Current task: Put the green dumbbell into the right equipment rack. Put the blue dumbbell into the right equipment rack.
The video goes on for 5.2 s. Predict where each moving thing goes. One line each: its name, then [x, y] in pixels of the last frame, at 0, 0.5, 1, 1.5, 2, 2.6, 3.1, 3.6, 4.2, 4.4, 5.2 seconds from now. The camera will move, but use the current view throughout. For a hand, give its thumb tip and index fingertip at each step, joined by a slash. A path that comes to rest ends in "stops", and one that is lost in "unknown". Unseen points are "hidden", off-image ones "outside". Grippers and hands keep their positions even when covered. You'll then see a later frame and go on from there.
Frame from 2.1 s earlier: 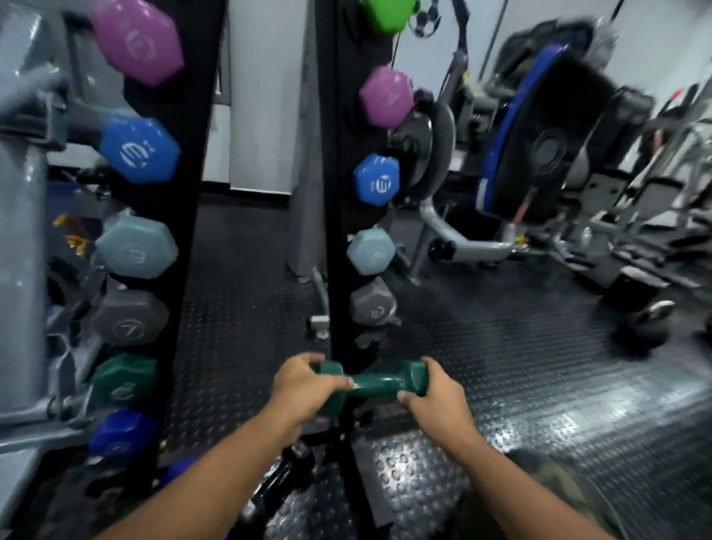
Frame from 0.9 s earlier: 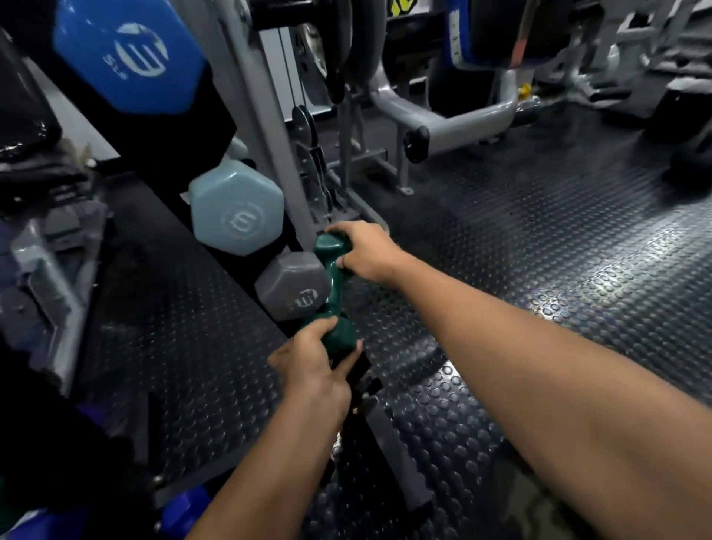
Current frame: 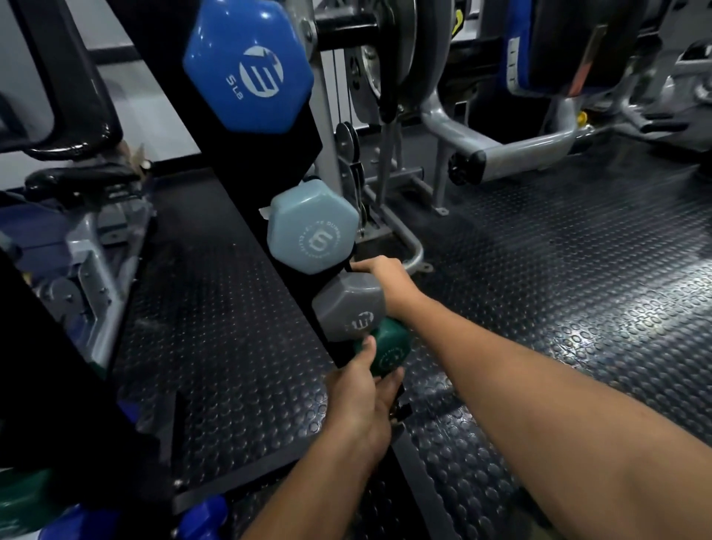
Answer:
green dumbbell: [385, 340] [380, 344] [367, 358] [373, 354] stops
dark blue dumbbell: [202, 519] [202, 519] [202, 519] [202, 519] [202, 519] outside outside [242, 534] [373, 419] [402, 400] [390, 355]
left hand: [375, 337]/[379, 347] [368, 346]/[341, 358] [325, 421]/[288, 408] [195, 531]/[154, 515] outside/[185, 518] [223, 528]/[209, 504] [222, 532]/[209, 507] [225, 498]/[205, 469] [333, 424]/[293, 425] [370, 422]/[349, 432] [414, 382]/[410, 391]
right hand: [367, 277]/[359, 275] [376, 301]/[366, 283] [369, 398]/[376, 352] outside/[243, 457] outside outside outside outside [410, 451]/[429, 429] [450, 416]/[449, 388] [419, 329]/[405, 314]

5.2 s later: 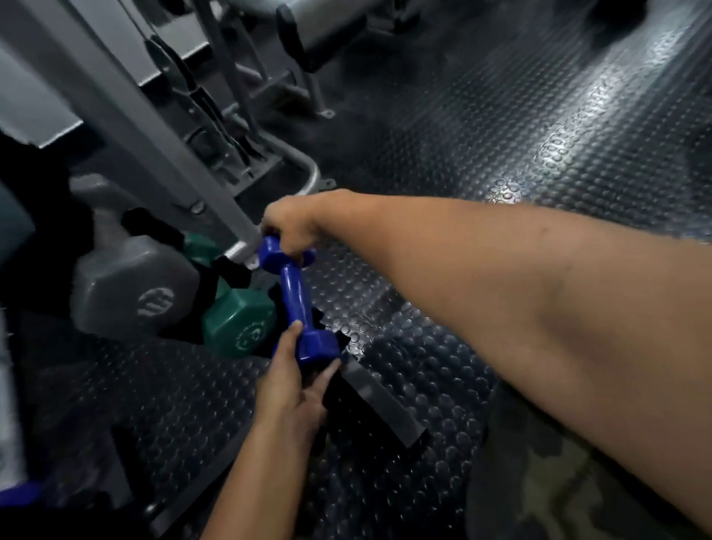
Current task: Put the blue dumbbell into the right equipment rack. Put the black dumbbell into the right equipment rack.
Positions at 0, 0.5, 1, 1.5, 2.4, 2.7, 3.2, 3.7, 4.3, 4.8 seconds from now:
dark blue dumbbell: [296, 298] [288, 305] [309, 332] [311, 331] [289, 347] [296, 338] stops
black dumbbell: [291, 463] [291, 463] [291, 463] [291, 463] [291, 463] [291, 463] [290, 462] [297, 463] [303, 465] [312, 467]
left hand: [309, 323]/[313, 333] [290, 327]/[302, 329] [284, 340]/[311, 344] [270, 332]/[283, 342] [216, 475]/[172, 441] [216, 528]/[181, 497] outside/[239, 517] [285, 501]/[246, 492] [290, 509]/[274, 528] [289, 510]/[273, 529]
right hand: [297, 265]/[282, 253] [259, 273]/[241, 250] [255, 276]/[243, 286] [262, 270]/[248, 270] [254, 424]/[269, 400] [227, 496]/[237, 461] [275, 471]/[280, 458] [264, 445]/[272, 420] [274, 446]/[280, 405] [289, 448]/[309, 439]

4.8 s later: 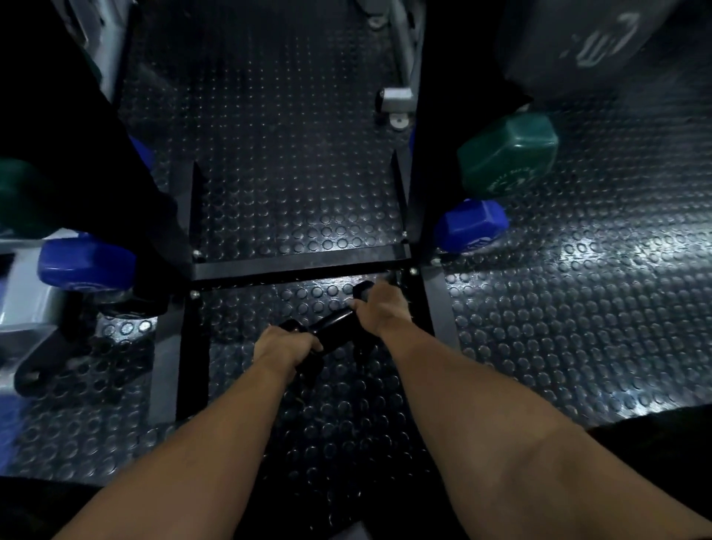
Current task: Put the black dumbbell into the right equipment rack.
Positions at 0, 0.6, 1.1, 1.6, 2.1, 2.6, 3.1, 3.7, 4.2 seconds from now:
black dumbbell: [335, 327] [431, 310] [512, 276] [504, 245] [479, 232] [487, 221] [471, 216] [452, 257] [449, 265]
left hand: [324, 345]/[301, 347] [411, 326]/[384, 295] [499, 286]/[462, 271] [479, 268]/[463, 269] [468, 255]/[465, 260] [485, 251]/[489, 260] [457, 258]/[471, 266] [432, 285]/[424, 288] [462, 315]/[440, 279]
right hand: [350, 301]/[368, 307] [457, 298]/[471, 308] [544, 269]/[540, 270] [539, 222]/[541, 203] [483, 188]/[488, 167] [494, 176]/[492, 167] [476, 174]/[467, 158] [456, 190]/[446, 174] [463, 204]/[452, 187]

